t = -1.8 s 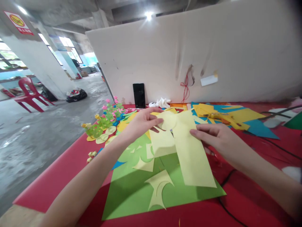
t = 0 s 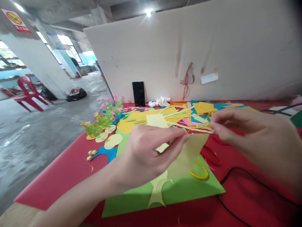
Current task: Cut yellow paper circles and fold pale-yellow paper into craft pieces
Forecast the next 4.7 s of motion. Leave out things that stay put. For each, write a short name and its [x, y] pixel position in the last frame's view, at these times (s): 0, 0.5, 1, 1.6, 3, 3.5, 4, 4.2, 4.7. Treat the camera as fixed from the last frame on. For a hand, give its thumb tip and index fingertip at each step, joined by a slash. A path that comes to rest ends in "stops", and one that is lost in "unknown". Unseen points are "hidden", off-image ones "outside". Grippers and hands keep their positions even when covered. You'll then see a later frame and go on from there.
pale-yellow paper strip: [189, 154] [189, 145] [189, 149] [193, 137] [197, 170] [203, 172] [187, 148] [189, 148] [188, 154]
left hand: [185, 139]/[186, 142] [188, 138]/[196, 136] [183, 138]/[190, 136] [162, 110]/[166, 110] [179, 140]/[190, 137] [170, 131]/[193, 141] [173, 136]/[177, 127] [173, 137]/[179, 125] [190, 153]/[183, 158]
right hand: [215, 125]/[214, 126] [207, 138]/[207, 142] [205, 143]/[206, 149] [215, 128]/[213, 132] [200, 141]/[198, 140] [201, 144]/[198, 143] [195, 147]/[194, 146] [195, 148]/[194, 148] [191, 154]/[194, 156]

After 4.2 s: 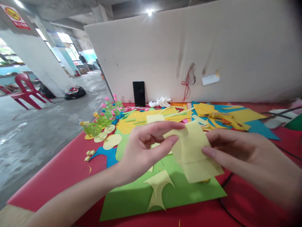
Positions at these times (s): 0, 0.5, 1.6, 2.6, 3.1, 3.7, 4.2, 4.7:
pale-yellow paper strip: [193, 151] [193, 157] [195, 155] [201, 164] [199, 170] [194, 170] [193, 158] [194, 153]
left hand: [177, 139]/[183, 127] [194, 156]/[186, 161] [189, 146]/[184, 155] [179, 136]/[163, 153] [179, 162]/[175, 167] [177, 157]/[173, 165] [177, 133]/[172, 142] [180, 135]/[180, 152]
right hand: [199, 151]/[198, 151] [196, 158]/[198, 160] [202, 155]/[201, 157] [199, 150]/[211, 155] unknown

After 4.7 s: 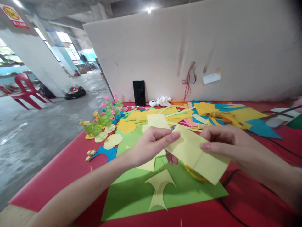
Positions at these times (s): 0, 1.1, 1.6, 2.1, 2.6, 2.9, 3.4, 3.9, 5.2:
pale-yellow paper strip: [196, 153] [212, 174] [208, 160] [189, 160] [188, 157] [189, 157] [192, 156] [193, 155] [189, 151]
left hand: [181, 135]/[182, 152] [192, 151]/[193, 164] [173, 122]/[176, 137] [185, 144]/[188, 146] [181, 143]/[185, 145] [170, 125]/[171, 126] [189, 149]/[193, 149] [186, 154]/[194, 150] [182, 147]/[187, 148]
right hand: [198, 145]/[210, 150] [194, 137]/[201, 151] [200, 129]/[201, 140] [191, 150]/[186, 152] [198, 154]/[192, 156] unknown

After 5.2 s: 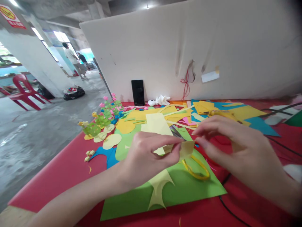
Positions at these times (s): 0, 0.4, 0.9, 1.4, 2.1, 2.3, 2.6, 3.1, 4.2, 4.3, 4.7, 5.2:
pale-yellow paper strip: [186, 150] [191, 142] [184, 149] [189, 145] [186, 135] [183, 134] [181, 130] [184, 134] [188, 130] [189, 128] [181, 125] [182, 140]
left hand: [179, 145]/[184, 147] [164, 132]/[169, 133] [191, 150]/[192, 150] [188, 151]/[188, 158] [185, 147]/[186, 154] [182, 142]/[182, 148] [179, 138]/[179, 140] [184, 146]/[184, 145] [186, 146]/[190, 142] [193, 159]/[194, 142] [174, 132]/[176, 137] [180, 137]/[179, 140]
right hand: [199, 138]/[199, 139] [211, 130]/[211, 135] [194, 132]/[197, 138] [199, 126]/[199, 129] [189, 144]/[191, 150] [195, 141]/[196, 145] [198, 131]/[197, 132] [187, 143]/[193, 154] [189, 138]/[191, 142] [192, 136]/[196, 143] [185, 142]/[183, 134] [190, 144]/[191, 146]

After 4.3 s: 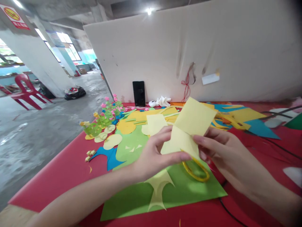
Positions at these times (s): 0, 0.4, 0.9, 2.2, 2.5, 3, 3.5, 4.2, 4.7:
pale-yellow paper strip: [190, 129] [182, 126] [183, 141] [194, 166] [196, 176] [185, 167] [186, 158] [194, 139] [194, 137]
left hand: [194, 159]/[195, 143] [175, 133]/[177, 138] [181, 138]/[180, 141] [182, 155]/[193, 150] [180, 180]/[192, 159] [176, 149]/[182, 153] [187, 147]/[188, 154] [182, 136]/[185, 141] [174, 126]/[184, 144]
right hand: [193, 137]/[197, 144] [186, 142]/[183, 135] [190, 145]/[192, 147] [194, 151]/[190, 160] [191, 154]/[190, 165] [184, 153]/[185, 159] [187, 148]/[190, 157] [201, 135]/[197, 141] [204, 133]/[206, 147]

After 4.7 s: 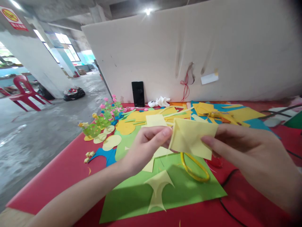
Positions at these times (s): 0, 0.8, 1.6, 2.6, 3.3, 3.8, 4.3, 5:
pale-yellow paper strip: [193, 138] [185, 140] [185, 142] [187, 158] [198, 171] [201, 176] [194, 167] [207, 173]
left hand: [172, 128]/[183, 145] [181, 140]/[181, 139] [186, 143]/[188, 146] [181, 140]/[184, 137] [184, 152]/[197, 146] [186, 176]/[197, 155] [179, 138]/[189, 134] [188, 166]/[176, 183]
right hand: [203, 134]/[205, 148] [197, 139]/[208, 151] [185, 146]/[187, 162] [181, 161]/[187, 171] unknown

